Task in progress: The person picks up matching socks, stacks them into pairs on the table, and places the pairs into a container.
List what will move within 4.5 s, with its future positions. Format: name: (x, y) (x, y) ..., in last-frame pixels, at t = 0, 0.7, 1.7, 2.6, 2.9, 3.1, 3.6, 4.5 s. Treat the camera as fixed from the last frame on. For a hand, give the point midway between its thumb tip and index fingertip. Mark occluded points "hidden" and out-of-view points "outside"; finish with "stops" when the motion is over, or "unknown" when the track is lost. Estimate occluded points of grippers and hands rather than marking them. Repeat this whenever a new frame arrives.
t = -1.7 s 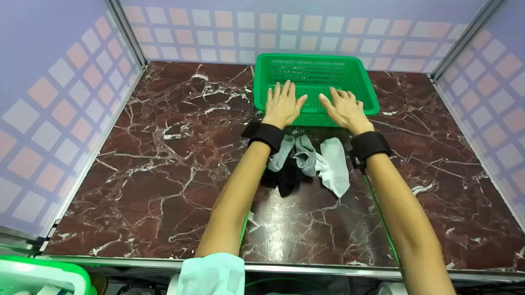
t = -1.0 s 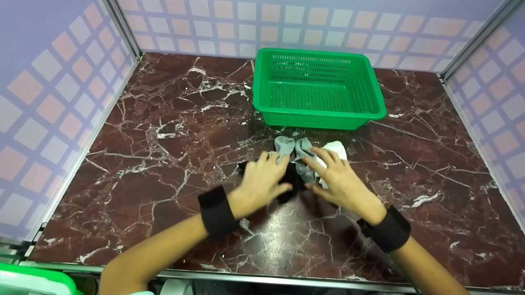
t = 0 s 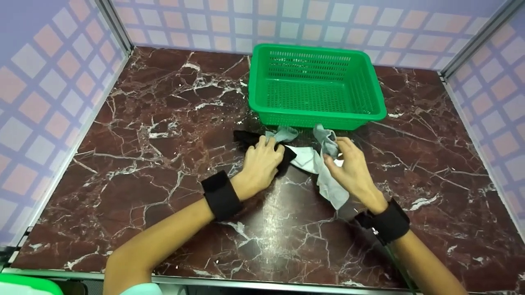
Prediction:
gray sock: (326, 142) (314, 169) (291, 207) (285, 216) stops
gray sock: (282, 135) (282, 135) (282, 135) (282, 135) (282, 135) (275, 138) (280, 139) (302, 173)
left hand: (275, 154) (292, 154) (266, 195) (267, 184) (262, 142) (258, 142) (262, 140) (309, 193)
right hand: (324, 149) (324, 172) (306, 197) (304, 195) (306, 191) (308, 188) (304, 172) (306, 168)

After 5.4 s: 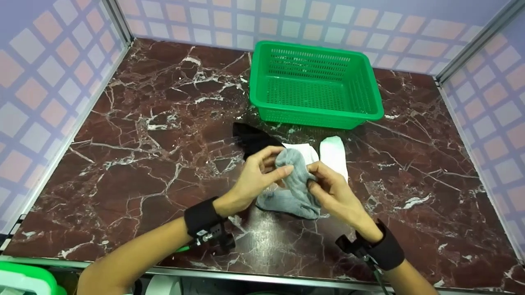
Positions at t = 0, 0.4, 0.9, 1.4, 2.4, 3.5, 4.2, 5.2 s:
gray sock: (284, 202) (284, 202) (284, 202) (284, 202) (284, 202) (291, 195) (311, 75) (302, 100)
gray sock: (295, 173) (294, 172) (298, 189) (288, 200) (291, 201) (292, 190) (313, 70) (302, 98)
left hand: (288, 159) (275, 157) (274, 167) (265, 186) (269, 182) (273, 186) (292, 68) (286, 86)
right hand: (303, 176) (307, 176) (319, 180) (304, 198) (304, 191) (308, 188) (328, 67) (315, 98)

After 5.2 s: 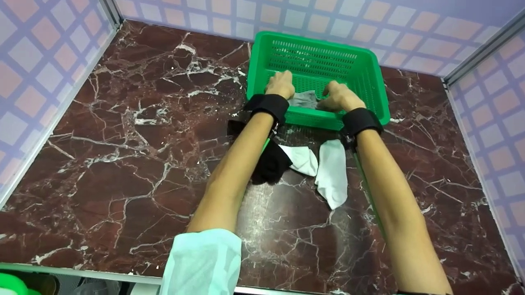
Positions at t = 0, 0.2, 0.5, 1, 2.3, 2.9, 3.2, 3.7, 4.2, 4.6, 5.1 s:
black sock: (272, 162) (272, 162) (272, 162) (272, 162) (307, 168) (324, 168) (308, 165) (309, 180) (305, 205) (321, 198) (326, 191)
left hand: (287, 83) (287, 79) (287, 77) (259, 128) (297, 161) (286, 185) (286, 172) (303, 172) (293, 184) (286, 191) (281, 180)
right hand: (318, 97) (320, 92) (318, 83) (275, 140) (316, 134) (352, 140) (333, 140) (301, 180) (314, 180) (334, 179) (358, 179)

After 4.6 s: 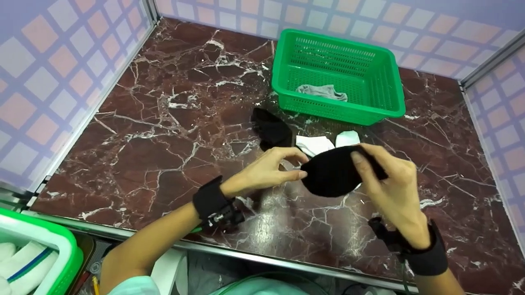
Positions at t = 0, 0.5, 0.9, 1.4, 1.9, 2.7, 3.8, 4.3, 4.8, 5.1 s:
black sock: (338, 170) (344, 167) (320, 175) (302, 182) stops
black sock: (271, 129) (271, 129) (271, 129) (271, 129) (271, 129) (277, 130) (292, 125) (315, 133) (331, 144) (327, 163)
left hand: (305, 167) (301, 157) (285, 150) (269, 159) (262, 153) (259, 103) (266, 103) (272, 109) (275, 133) (273, 154)
right hand: (351, 151) (374, 158) (346, 169) (325, 176) (321, 173) (284, 144) (319, 134) (342, 134) (354, 145) (349, 161)

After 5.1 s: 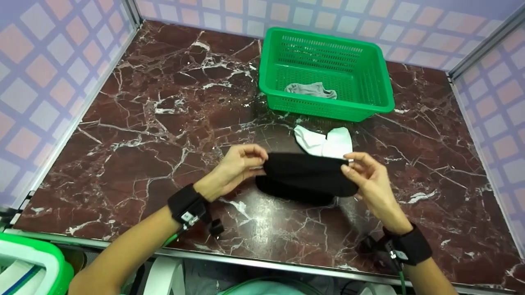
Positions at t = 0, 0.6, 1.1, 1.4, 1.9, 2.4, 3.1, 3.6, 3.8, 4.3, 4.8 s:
black sock: (294, 193) (294, 193) (294, 193) (298, 189) (301, 186) (321, 128) (319, 71) (314, 83) (315, 83) (323, 84) (323, 84)
black sock: (308, 174) (298, 185) (296, 185) (298, 185) (301, 181) (321, 124) (319, 67) (314, 81) (315, 80) (323, 82) (323, 82)
left hand: (263, 156) (258, 167) (262, 161) (272, 171) (272, 175) (282, 109) (290, 58) (283, 74) (285, 72) (333, 76) (302, 124)
right hand: (340, 160) (326, 175) (326, 179) (321, 187) (320, 184) (350, 126) (336, 68) (331, 79) (332, 82) (341, 70) (313, 118)

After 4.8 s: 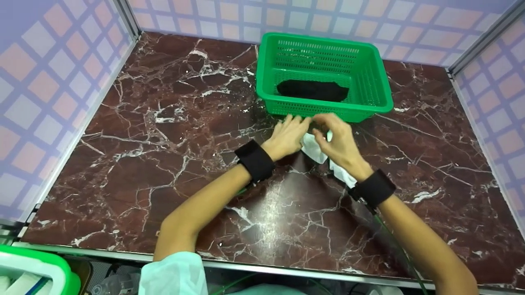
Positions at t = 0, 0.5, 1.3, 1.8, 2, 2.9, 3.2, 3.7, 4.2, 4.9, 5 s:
white sock: (313, 147) (312, 146) (326, 141) (324, 156) (318, 158) (299, 187) stops
white sock: (342, 172) (342, 172) (342, 172) (342, 172) (342, 172) (342, 172) (342, 172) (344, 148) (347, 146) (345, 155) (343, 157)
left hand: (301, 127) (299, 136) (311, 152) (294, 148) (288, 144) (268, 169) (265, 164) (291, 147) (323, 145) (318, 147) (313, 147)
right hand: (311, 121) (305, 138) (339, 120) (356, 145) (347, 154) (322, 184) (333, 176) (335, 169) (342, 162) (362, 134) (364, 135)

